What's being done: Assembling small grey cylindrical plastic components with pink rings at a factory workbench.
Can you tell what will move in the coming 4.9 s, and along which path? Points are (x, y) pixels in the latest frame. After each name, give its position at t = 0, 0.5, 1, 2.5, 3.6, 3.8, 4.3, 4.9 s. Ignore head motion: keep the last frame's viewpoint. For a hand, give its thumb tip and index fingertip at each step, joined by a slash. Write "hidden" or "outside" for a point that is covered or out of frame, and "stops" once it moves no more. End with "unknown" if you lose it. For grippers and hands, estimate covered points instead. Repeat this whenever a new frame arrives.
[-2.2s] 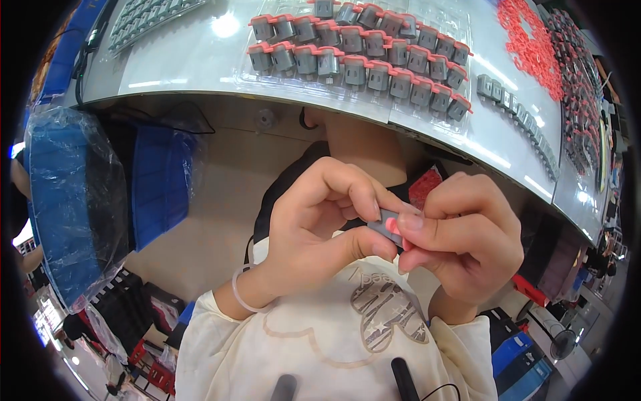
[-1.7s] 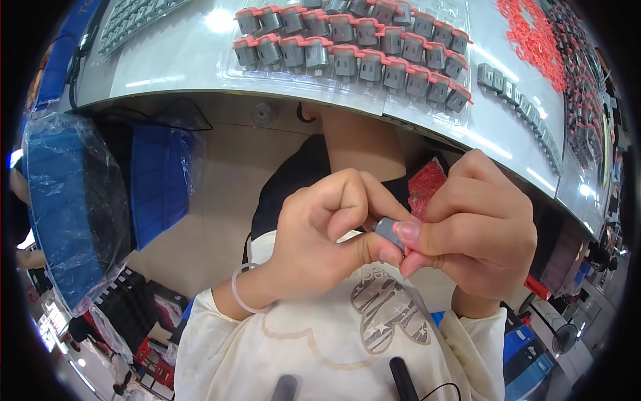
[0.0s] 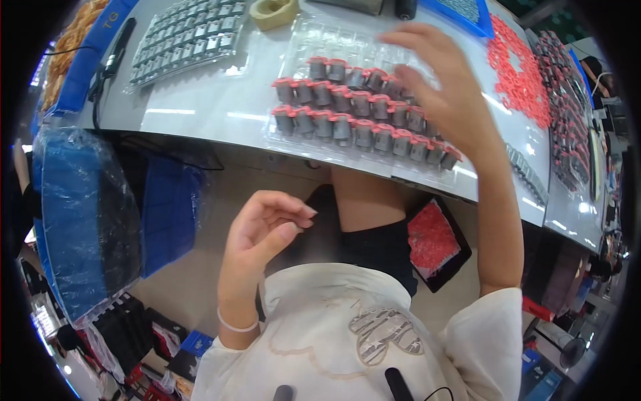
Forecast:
grey cylindrical component: hidden (479, 142) (484, 162) (396, 242) (389, 296) (392, 286) (341, 171) (323, 100)
pink plastic ring: hidden hidden hidden (414, 225) (400, 294) (405, 288) (359, 161) (332, 93)
left hand: (293, 226)/(293, 206) (390, 246)/(394, 230) (457, 213)/(453, 172) (392, 254)/(388, 213) (400, 306)/(379, 274) (399, 300)/(383, 260) (323, 234)/(319, 182) (328, 232)/(336, 217)
right hand: (399, 64)/(391, 46) (483, 150)/(487, 133) (484, 171)/(497, 153) (423, 231)/(426, 205) (393, 306)/(413, 294) (399, 300)/(410, 278) (365, 175)/(358, 142) (305, 58)/(318, 51)

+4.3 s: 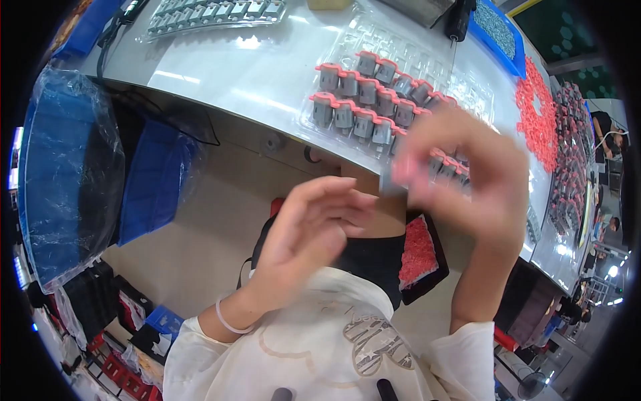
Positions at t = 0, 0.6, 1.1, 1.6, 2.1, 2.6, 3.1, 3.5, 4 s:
grey cylindrical component: (392, 180) (371, 96) (358, 57) stops
pink plastic ring: (405, 172) (381, 93) (362, 48) stops
grey cylindrical component: (497, 187) (497, 187) (497, 187) (490, 190) (488, 178) (430, 272) (396, 241) (407, 232) (449, 268)
left hand: (349, 241)/(351, 184) (344, 237)/(354, 223) (461, 249)/(475, 236) (485, 202)/(499, 188) (479, 194)/(498, 177) (432, 272)/(431, 253) (398, 250)/(395, 229) (410, 242)/(407, 213) (442, 281)/(456, 252)
right hand: (411, 189)/(412, 153) (351, 48)/(364, 45) (513, 192)/(513, 172) (490, 205)/(502, 190) (487, 203)/(500, 191) (524, 195)/(534, 183) (531, 136)/(535, 128) (547, 143)/(547, 136) (468, 269)/(480, 259)

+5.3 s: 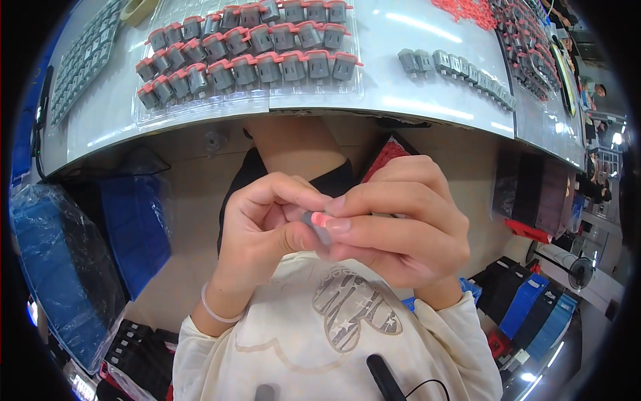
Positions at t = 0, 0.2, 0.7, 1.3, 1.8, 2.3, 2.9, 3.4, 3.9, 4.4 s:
grey cylindrical component: (319, 226) (315, 222) (326, 236) (341, 209) outside outside outside outside outside hidden
pink plastic ring: (322, 219) (330, 206) (336, 229) (357, 207) outside outside outside outside outside hidden
grey cylindrical component: (408, 61) (408, 61) (408, 61) (408, 61) (408, 61) (408, 61) hidden hidden (356, 149) (328, 205)
grey cylindrical component: (424, 61) (424, 61) (424, 61) (424, 61) (424, 61) (424, 61) (425, 68) (426, 74) stops
pink plastic ring: hidden hidden hidden hidden hidden hidden hidden (454, 3) (429, 116) (342, 201)
left hand: (309, 245)/(317, 201) (308, 246)/(312, 196) (324, 260)/(322, 213) (354, 230)/(336, 175) (265, 182)/(268, 143) (390, 119)/(398, 83) (398, 74)/(409, 54) (396, 64)/(422, 38) (363, 173)/(370, 130) (335, 226)/(331, 186)
right hand: (325, 256)/(335, 223) (321, 250)/(335, 221) (332, 267)/(340, 227) (350, 251)/(355, 204) outside outside (445, 3)/outside (456, 11)/(457, 10) (425, 132)/(427, 114) (347, 213)/(343, 191)

